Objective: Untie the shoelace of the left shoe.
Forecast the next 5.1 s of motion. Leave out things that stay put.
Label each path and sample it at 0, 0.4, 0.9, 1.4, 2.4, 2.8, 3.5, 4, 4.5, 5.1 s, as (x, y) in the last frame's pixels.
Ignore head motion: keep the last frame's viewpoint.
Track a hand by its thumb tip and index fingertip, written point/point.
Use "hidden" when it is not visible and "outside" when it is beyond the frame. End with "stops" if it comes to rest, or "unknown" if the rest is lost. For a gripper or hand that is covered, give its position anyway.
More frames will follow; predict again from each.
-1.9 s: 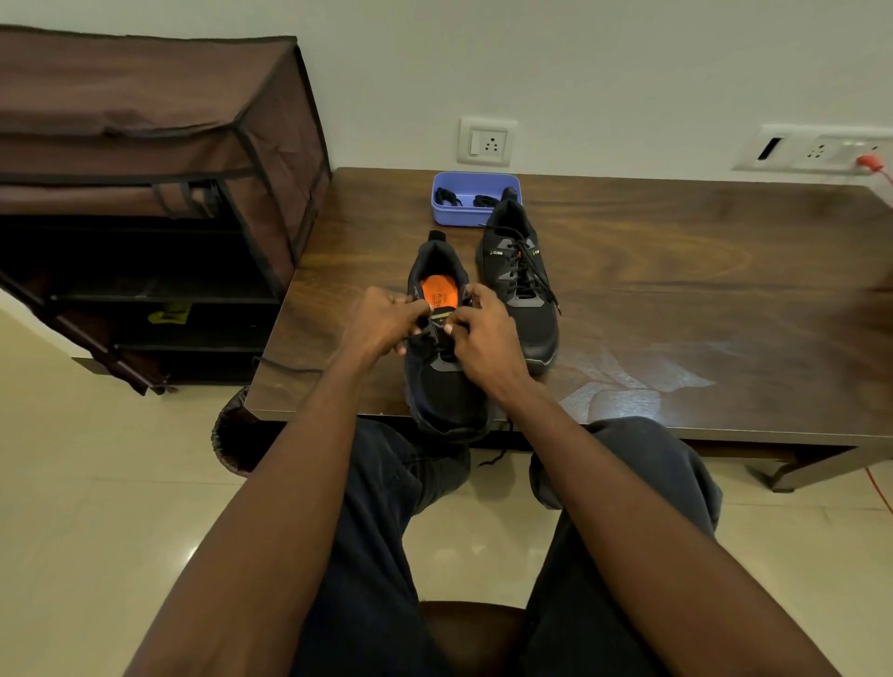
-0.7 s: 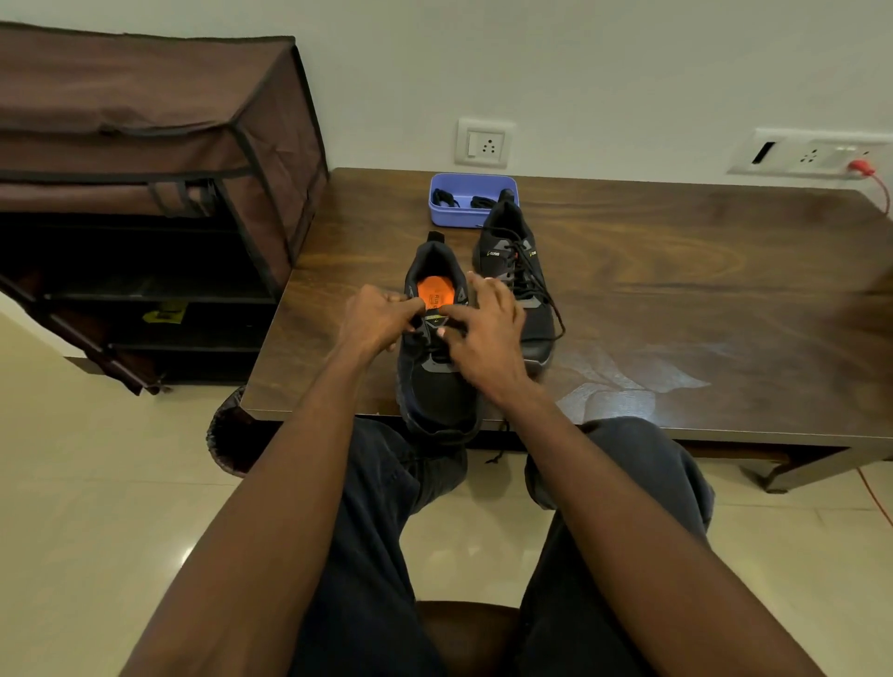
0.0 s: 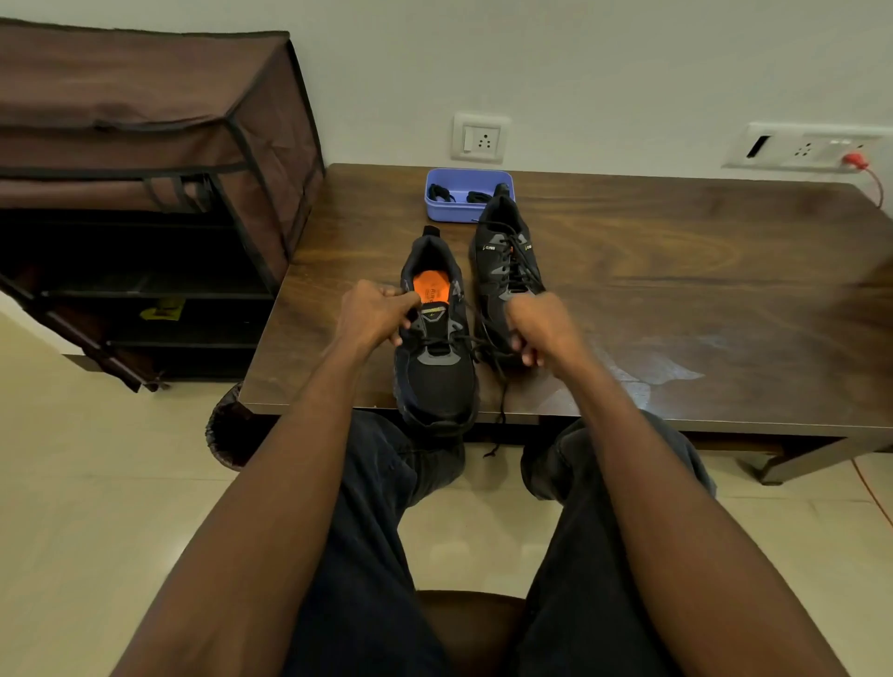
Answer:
black shoelace: (479, 345) (467, 354) (462, 338) (450, 337) (415, 305) (437, 325) (437, 328) (408, 303) (418, 333) (430, 331)
left hand: (417, 297)/(413, 316) (433, 311)/(424, 308) (405, 315)/(433, 309) (447, 333)/(442, 341) (351, 293)/(347, 276) (437, 312)/(438, 308) (443, 316)/(440, 305) (390, 289)/(378, 267) (431, 306)/(415, 295) (437, 309)/(431, 292)
right hand: (513, 315)/(510, 331) (443, 315)/(468, 311) (472, 315)/(479, 302) (460, 320)/(465, 316) (461, 310)/(463, 290) (458, 314)/(446, 281) (460, 300)/(450, 302) (457, 300)/(450, 297) (466, 310)/(447, 288) (462, 299)/(445, 296)

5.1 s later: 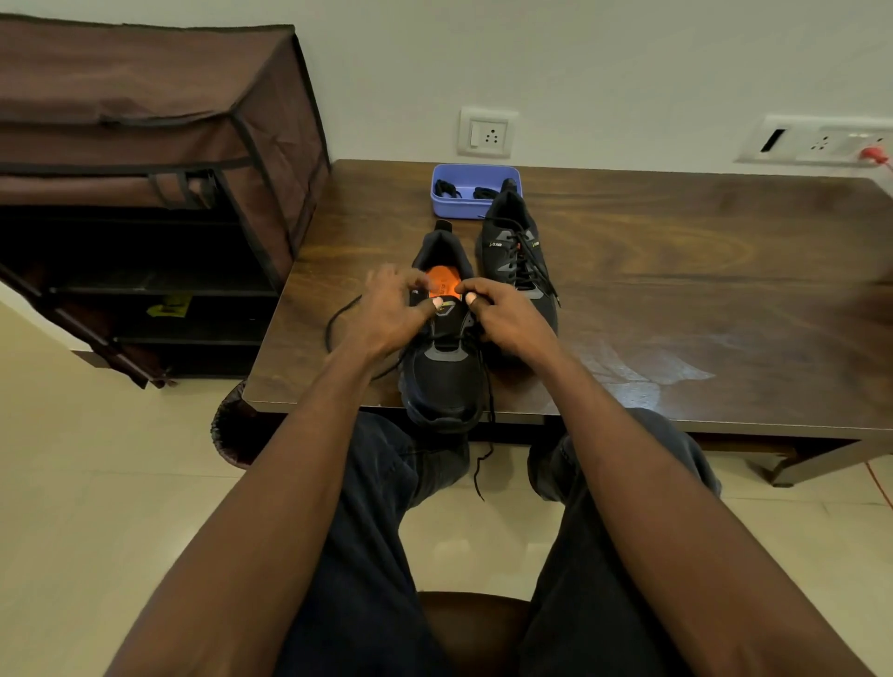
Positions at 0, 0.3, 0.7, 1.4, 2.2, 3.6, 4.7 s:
black shoelace: (435, 328) (443, 336) (427, 324) (411, 329) (438, 328) (383, 338) (404, 344)
left hand: (442, 306)/(436, 289) (453, 334)/(451, 334) (405, 305)/(414, 300) (391, 298)/(398, 283) (448, 322)/(454, 301) (330, 294)/(289, 286) (429, 300)/(417, 310)
right hand: (468, 296)/(451, 292) (464, 299)/(452, 295) (468, 300)/(452, 295) (472, 298)/(455, 296) (473, 300)/(456, 297) (473, 299)/(454, 299) (496, 320)/(488, 316)

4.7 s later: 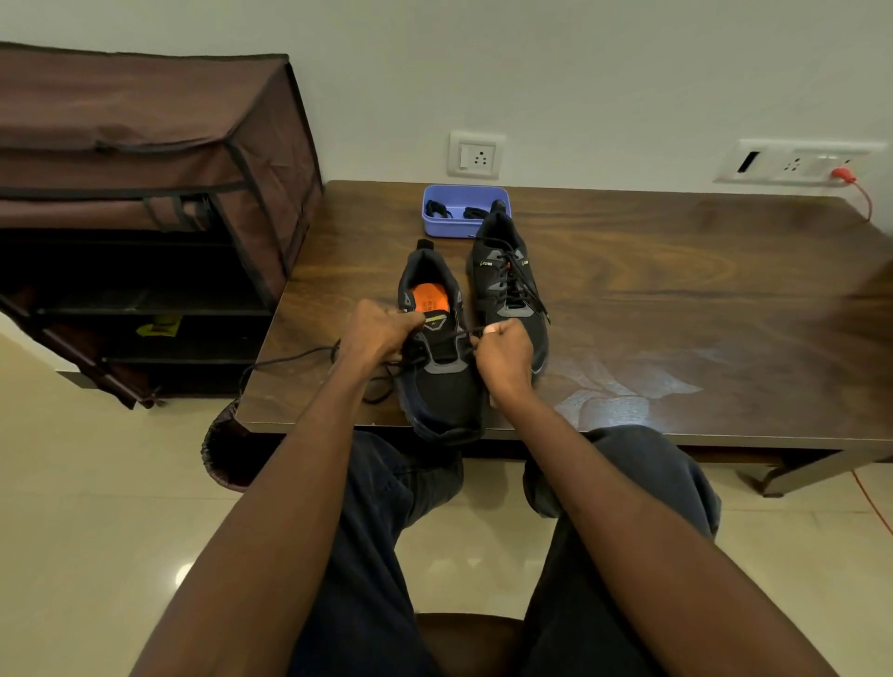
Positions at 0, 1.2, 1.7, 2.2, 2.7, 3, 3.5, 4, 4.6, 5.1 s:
black shoelace: (398, 363) (432, 352) (471, 333) (438, 351) (476, 335) (444, 351) (474, 376) (429, 359) (449, 351) (431, 355)
left hand: (423, 319)/(410, 330) (421, 318)/(414, 337) (425, 317)/(416, 339) (425, 316)/(417, 339) (427, 318)/(416, 339) (428, 318)/(417, 339) (421, 317)/(418, 336) (431, 328)/(402, 347) (416, 324)/(400, 339) (420, 321)/(410, 338)
right hand: (489, 338)/(481, 334) (439, 349)/(434, 340) (556, 319)/(558, 305) (462, 332)/(457, 336) (537, 317)/(549, 282) (445, 343)/(440, 340) (504, 324)/(507, 301) (422, 362)/(417, 355) (468, 345)/(458, 345) (440, 359)/(436, 362)

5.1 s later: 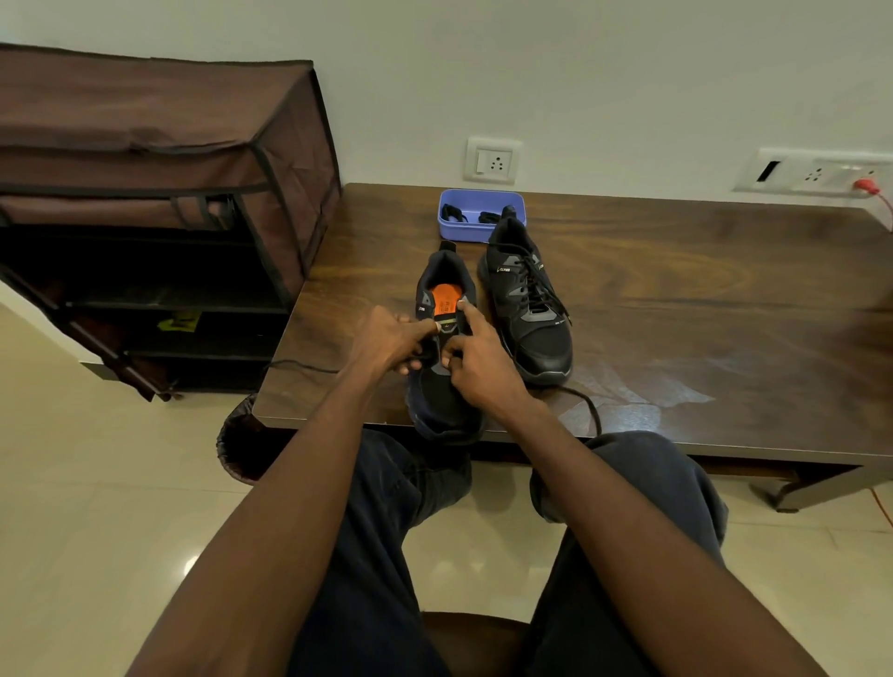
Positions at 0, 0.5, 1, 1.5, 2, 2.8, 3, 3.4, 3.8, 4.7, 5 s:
black shoelace: (444, 357) (473, 342) (485, 356) (448, 354) (475, 362) (445, 352) (446, 351) (485, 367) (471, 358) (366, 321) (432, 347)
left hand: (435, 323)/(424, 339) (435, 321)/(423, 343) (431, 320)/(419, 336) (431, 319)/(422, 339) (432, 318)/(419, 334) (431, 318)/(419, 334) (433, 318)/(420, 335) (425, 317)/(420, 327) (445, 339)/(438, 346) (283, 304)/(285, 300) (443, 338)/(445, 338)
right hand: (453, 361)/(449, 364) (491, 321)/(491, 294) (508, 326)/(498, 319) (453, 353)/(450, 349) (499, 314)/(498, 289) (452, 346)/(449, 328) (456, 340)/(453, 342) (514, 319)/(505, 318) (487, 349)/(488, 354) (452, 330)/(480, 338) (449, 329)/(473, 339)

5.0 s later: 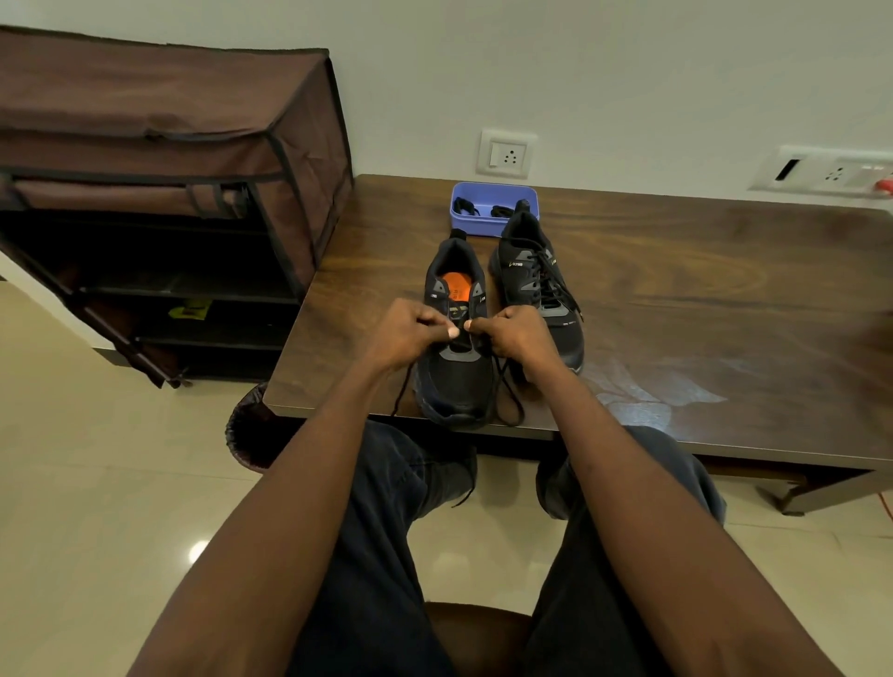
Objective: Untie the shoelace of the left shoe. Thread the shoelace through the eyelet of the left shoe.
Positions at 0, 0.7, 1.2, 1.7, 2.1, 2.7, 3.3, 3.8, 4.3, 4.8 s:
black shoelace: (444, 339) (369, 296) (454, 345) (386, 284) (403, 298) (384, 299) (456, 310) (445, 331) (343, 309) (139, 264)
left hand: (455, 331)/(456, 331) (304, 276)/(306, 273) (465, 346)/(469, 353) (361, 267)/(369, 275) (401, 283)/(405, 293) (341, 288)/(344, 288) (447, 295)/(453, 303) (452, 322)/(453, 325) (319, 271)/(330, 282) (155, 264)/(167, 276)
right hand: (461, 322)/(485, 333) (463, 321)/(489, 331) (468, 321)/(489, 330) (468, 319)/(488, 329) (463, 323)/(487, 331) (479, 306)/(472, 296) (469, 305)/(457, 297) (467, 296)/(462, 293) (405, 321)/(402, 321) (298, 312)/(293, 320)

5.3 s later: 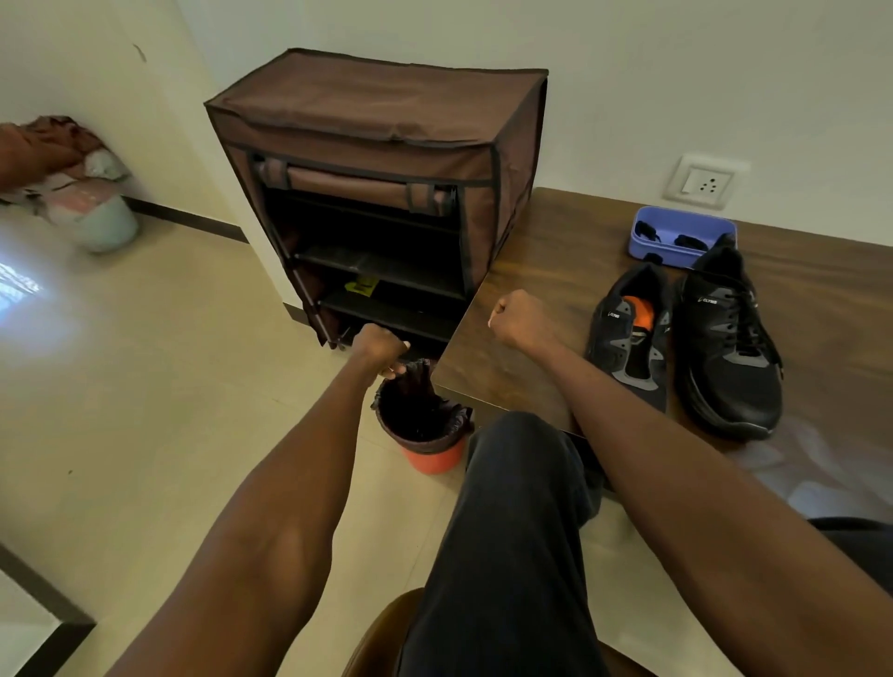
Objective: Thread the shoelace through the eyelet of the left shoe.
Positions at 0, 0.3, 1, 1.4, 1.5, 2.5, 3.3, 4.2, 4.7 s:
black shoelace: (647, 232) (647, 232) (647, 232) (647, 232) (643, 230) (658, 183) (670, 410) (665, 452) (682, 450)
left hand: (405, 346)/(402, 351) (444, 313)/(450, 323) (678, 269)/(662, 278) (673, 259)/(657, 248) (664, 251)/(648, 238) (642, 229)/(629, 223) (692, 354)/(688, 361) (662, 371)/(652, 381) (640, 351)/(632, 360)
right hand: (501, 323)/(493, 329) (536, 313)/(532, 325) (735, 232)/(727, 234) (665, 228)/(676, 227) (642, 228)/(658, 231) (683, 194)/(680, 200) (695, 370)/(690, 371) (675, 380)/(659, 358) (696, 358)/(688, 365)

